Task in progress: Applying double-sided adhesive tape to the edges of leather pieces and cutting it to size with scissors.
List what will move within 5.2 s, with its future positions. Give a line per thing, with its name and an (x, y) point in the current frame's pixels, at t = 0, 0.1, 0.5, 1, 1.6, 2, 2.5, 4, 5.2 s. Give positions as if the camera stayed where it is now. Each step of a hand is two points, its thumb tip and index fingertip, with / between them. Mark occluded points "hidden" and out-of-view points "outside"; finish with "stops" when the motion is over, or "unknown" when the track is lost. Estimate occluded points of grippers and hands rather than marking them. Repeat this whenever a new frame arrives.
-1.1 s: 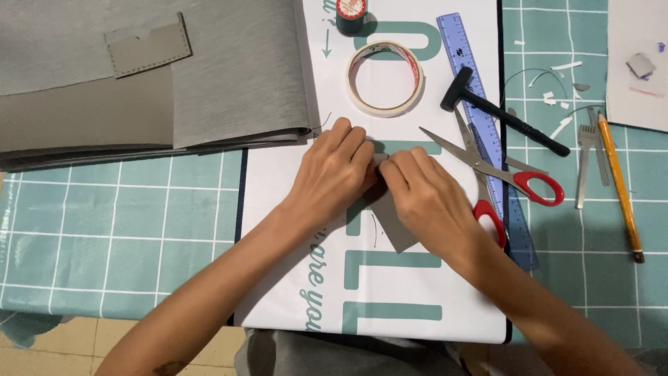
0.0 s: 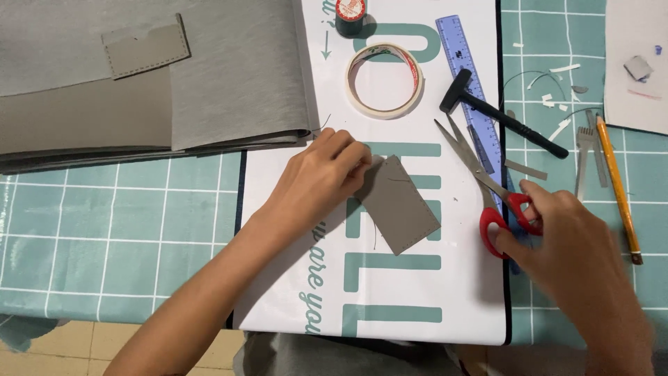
red-handled scissors: (485, 183) (488, 179) (497, 205) (412, 244) (402, 220) (400, 216) (397, 214) (442, 222) (403, 211)
small grey leather rectangle: (398, 205) (397, 205) (396, 203) (399, 201) (409, 184) (412, 180) (411, 179) stops
left hand: (349, 158)/(356, 165) (353, 164)/(360, 167) (358, 172)/(365, 163) (357, 170)/(353, 159) (358, 172)/(351, 162) (359, 172)/(352, 165) (351, 171)/(352, 167) (347, 148)/(363, 138) (356, 168)/(357, 168)
right hand: (492, 231)/(525, 188) (504, 231)/(527, 187) (510, 271)/(510, 204) (466, 259)/(396, 295) (432, 230)/(386, 260) (424, 229)/(384, 262) (413, 228)/(386, 256) (465, 249)/(427, 249) (456, 213)/(389, 256)

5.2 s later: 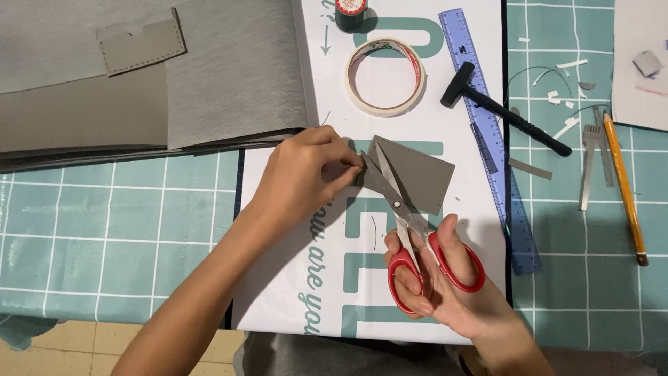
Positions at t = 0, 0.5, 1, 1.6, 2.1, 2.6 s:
red-handled scissors: (403, 213) (402, 217) (426, 211) (494, 172) (489, 172) (484, 169)
left hand: (355, 168)/(356, 168) (352, 167)/(354, 167) (342, 154)/(338, 159) (309, 146)/(362, 135) (341, 161)/(377, 152) (348, 167)/(377, 157)
right hand: (457, 216)/(388, 258) (437, 226)/(407, 276) (460, 226)/(402, 250) (489, 223)/(512, 187) (495, 224)/(514, 183) (463, 210)/(490, 168)

